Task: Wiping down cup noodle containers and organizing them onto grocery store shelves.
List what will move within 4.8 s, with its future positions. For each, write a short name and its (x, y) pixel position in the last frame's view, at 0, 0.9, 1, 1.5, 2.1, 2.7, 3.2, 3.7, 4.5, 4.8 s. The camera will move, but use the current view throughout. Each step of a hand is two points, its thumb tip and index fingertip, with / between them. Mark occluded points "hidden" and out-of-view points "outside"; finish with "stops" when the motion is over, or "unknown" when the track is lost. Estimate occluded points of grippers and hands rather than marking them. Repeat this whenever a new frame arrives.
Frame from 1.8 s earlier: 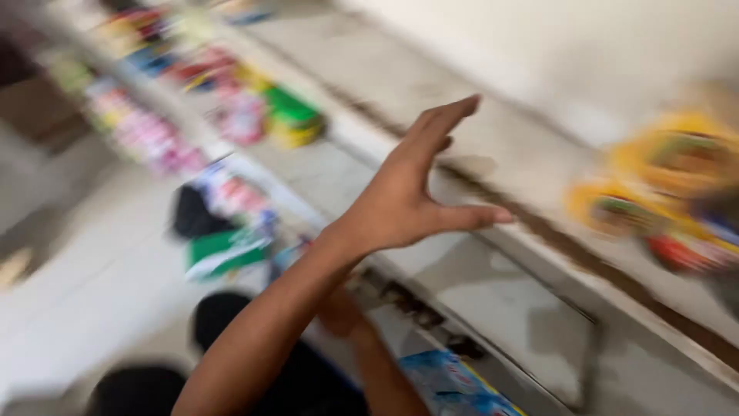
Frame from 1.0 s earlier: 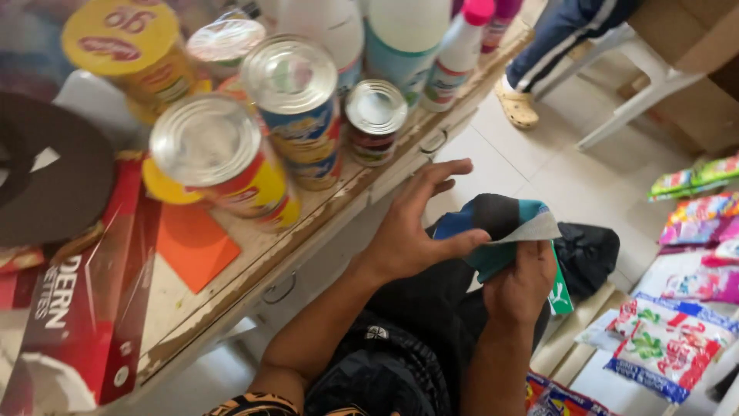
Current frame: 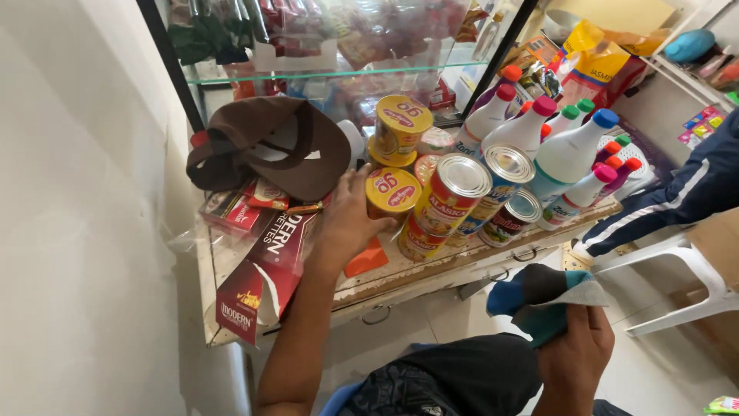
blue and grey wiping cloth: (543, 300) (541, 293) (542, 291) (515, 304) (524, 306) (533, 287) (550, 291) (566, 319) (633, 371) (635, 369)
yellow Lucky Me noodle cup: (391, 196) (366, 185) (370, 193) (446, 284) (474, 299) (479, 284) (493, 287) (502, 304) (564, 341) (566, 339)
stack of two yellow noodle cups: (398, 132) (398, 132) (398, 132) (398, 132) (398, 132) (402, 121) (395, 110) (492, 75) (578, 159) (565, 156)
left hand: (392, 226)/(367, 165) (382, 208)/(349, 172) (384, 221)/(349, 182) (444, 322)/(433, 258) (377, 145)/(352, 117) (411, 156)/(398, 103) (406, 151)/(387, 94) (489, 138)/(452, 46) (550, 208)/(575, 137) (539, 198)/(566, 136)
right hand: (586, 296)/(573, 279) (583, 287)/(569, 273) (581, 288)/(568, 274) (513, 317)/(503, 305) (474, 332)/(511, 272) (480, 314)/(518, 256) (494, 316)/(538, 264) (503, 337)/(554, 284) (574, 374)/(624, 346) (579, 379)/(613, 349)

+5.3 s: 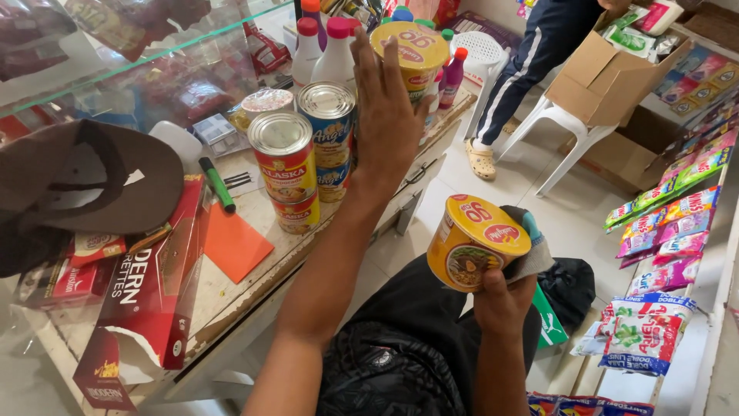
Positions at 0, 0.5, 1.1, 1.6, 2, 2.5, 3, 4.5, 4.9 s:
blue and grey wiping cloth: (531, 245) (533, 245) (543, 252) (540, 273) (530, 287) (515, 316) (521, 303) (584, 300) (562, 292)
yellow Lucky Me noodle cup: (476, 243) (478, 244) (495, 236) (499, 247) (518, 246) (500, 270) (511, 258) (555, 265) (548, 257)
stack of two yellow noodle cups: (409, 69) (401, 126) stops
left hand: (434, 94)/(393, 43) (452, 101)/(417, 50) (491, 239)/(477, 185) (494, 238)/(485, 195) (523, 243)/(504, 206) (513, 252)/(494, 220) (519, 255)/(498, 222) (559, 292)/(529, 228) (552, 282)/(522, 231)
right hand: (491, 273)/(513, 234) (494, 272)/(514, 230) (490, 265)/(530, 242) (556, 308)/(528, 266) (532, 301)/(516, 284) (504, 338)/(507, 333) (514, 325)/(513, 296) (573, 293)/(604, 295) (544, 297)/(570, 288)

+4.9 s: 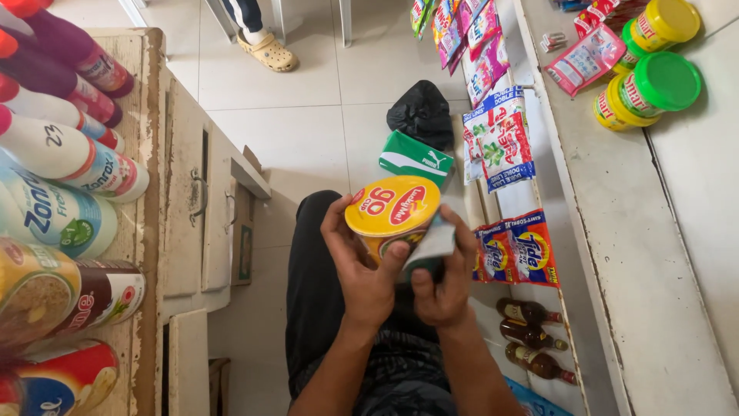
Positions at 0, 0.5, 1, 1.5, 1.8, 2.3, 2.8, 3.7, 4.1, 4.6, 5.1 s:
blue and grey wiping cloth: (432, 245) (489, 212) (483, 229) (443, 231) (444, 231) (406, 249) (349, 263) (316, 298) (318, 313) (351, 246) (389, 220)
yellow Lucky Me noodle cup: (393, 217) (437, 242) (432, 236) (416, 230) (408, 230) (371, 264) (298, 284) (263, 336) (264, 363) (291, 323) (344, 262)
left hand: (414, 254)/(348, 203) (451, 289)/(397, 228) (440, 279)/(388, 206) (429, 273)/(397, 202) (426, 276)/(393, 199) (388, 308)/(340, 236) (327, 352)/(238, 240) (185, 402)/(219, 287) (165, 415)/(228, 320) outside/(218, 307) (289, 294)/(316, 231)
right hand: (420, 270)/(436, 229) (494, 234)/(464, 220) (501, 278)/(486, 212) (457, 247)/(450, 199) (471, 247)/(475, 197) (417, 230)/(409, 183) (349, 231)/(328, 185) (335, 274)/(277, 231) (373, 303)/(280, 250) (397, 263)/(323, 213) (426, 236)/(387, 197)

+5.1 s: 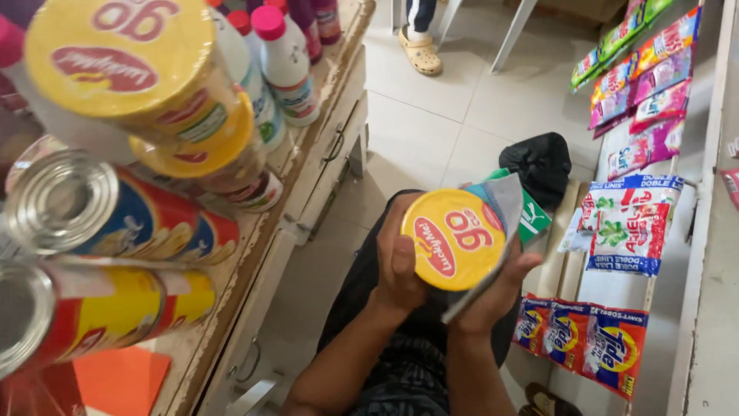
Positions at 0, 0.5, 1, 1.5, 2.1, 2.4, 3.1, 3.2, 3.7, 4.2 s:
blue and grey wiping cloth: (503, 225) (556, 226) (556, 240) (544, 240) (535, 231) (536, 228) (526, 238) (522, 251) (520, 233) (521, 231)
yellow Lucky Me noodle cup: (451, 242) (500, 228) (498, 228) (501, 220) (501, 220) (500, 238) (488, 243) (488, 250) (482, 225) (495, 213)
left hand: (406, 242)/(440, 204) (492, 261)/(476, 192) (494, 276)/(477, 195) (494, 265)/(474, 191) (498, 265)/(480, 189) (486, 281)/(488, 204) (472, 287)/(476, 209) (472, 294)/(484, 214) (481, 278)/(474, 199) (474, 238)/(475, 194)
right hand: (538, 254)/(507, 206) (583, 246)/(556, 211) (556, 262)/(549, 225) (571, 232)/(533, 212) (567, 232)/(552, 213) (564, 237)/(544, 196) (551, 248)/(545, 207) (549, 252)/(538, 211) (544, 245)/(545, 201) (540, 248)/(552, 211)

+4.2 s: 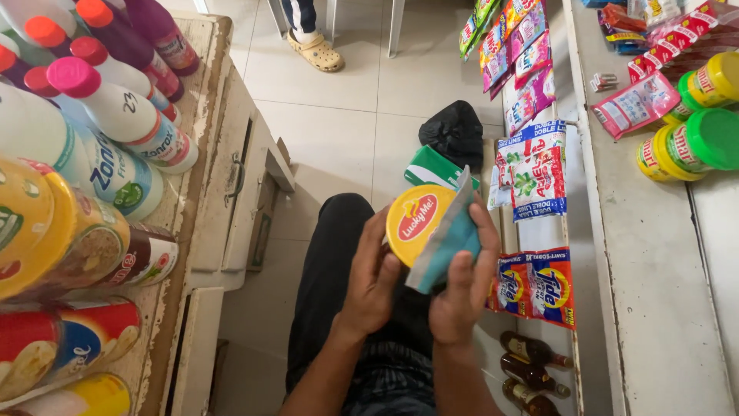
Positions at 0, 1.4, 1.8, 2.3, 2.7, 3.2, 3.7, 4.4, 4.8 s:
blue and grey wiping cloth: (448, 239) (420, 254) (445, 246) (424, 235) (420, 235) (426, 224) (417, 235) (414, 237) (396, 228)
yellow Lucky Me noodle cup: (418, 225) (390, 263) (413, 258) (392, 247) (398, 256) (392, 242) (395, 263) (391, 260) (366, 248)
left hand: (405, 257)/(396, 208) (330, 245)/(373, 217) (406, 273)/(402, 210) (360, 268)/(366, 201) (367, 263)/(380, 213) (367, 252)/(367, 197) (361, 247)/(374, 211) (363, 245)/(379, 224) (354, 252)/(349, 196)
right hand: (468, 255)/(474, 208) (434, 249)/(431, 214) (464, 247)/(462, 217) (443, 234)/(427, 213) (438, 227)/(425, 217) (442, 221)/(426, 217) (441, 222)/(428, 226) (433, 224)/(419, 228) (418, 224)/(397, 225)

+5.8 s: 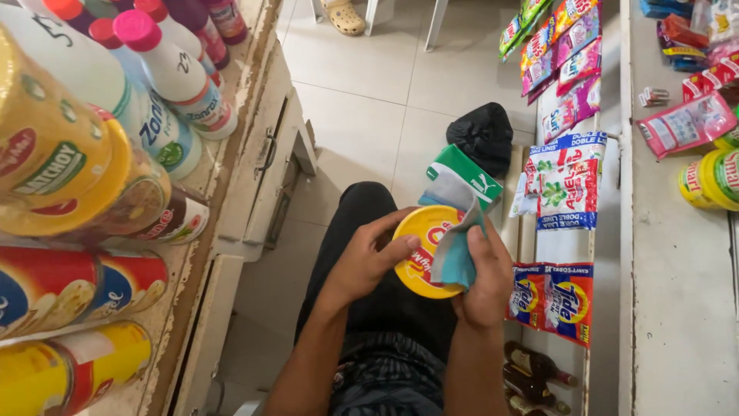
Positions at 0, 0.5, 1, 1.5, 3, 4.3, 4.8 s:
blue and grey wiping cloth: (457, 243) (443, 225) (421, 219) (350, 231) (409, 265) (430, 259) (435, 255)
yellow Lucky Me noodle cup: (430, 251) (412, 224) (390, 236) (313, 236) (364, 279) (402, 244) (409, 260)
left hand: (420, 245)/(422, 209) (411, 240)/(397, 187) (371, 253)/(364, 181) (284, 259)/(294, 186) (351, 304)/(346, 220) (383, 237)/(389, 204) (402, 240)/(405, 211)
right hand: (475, 230)/(462, 206) (456, 231)/(456, 196) (446, 216)/(426, 200) (358, 225)/(344, 191) (439, 271)/(423, 219) (434, 261)/(457, 218) (441, 260)/(448, 224)

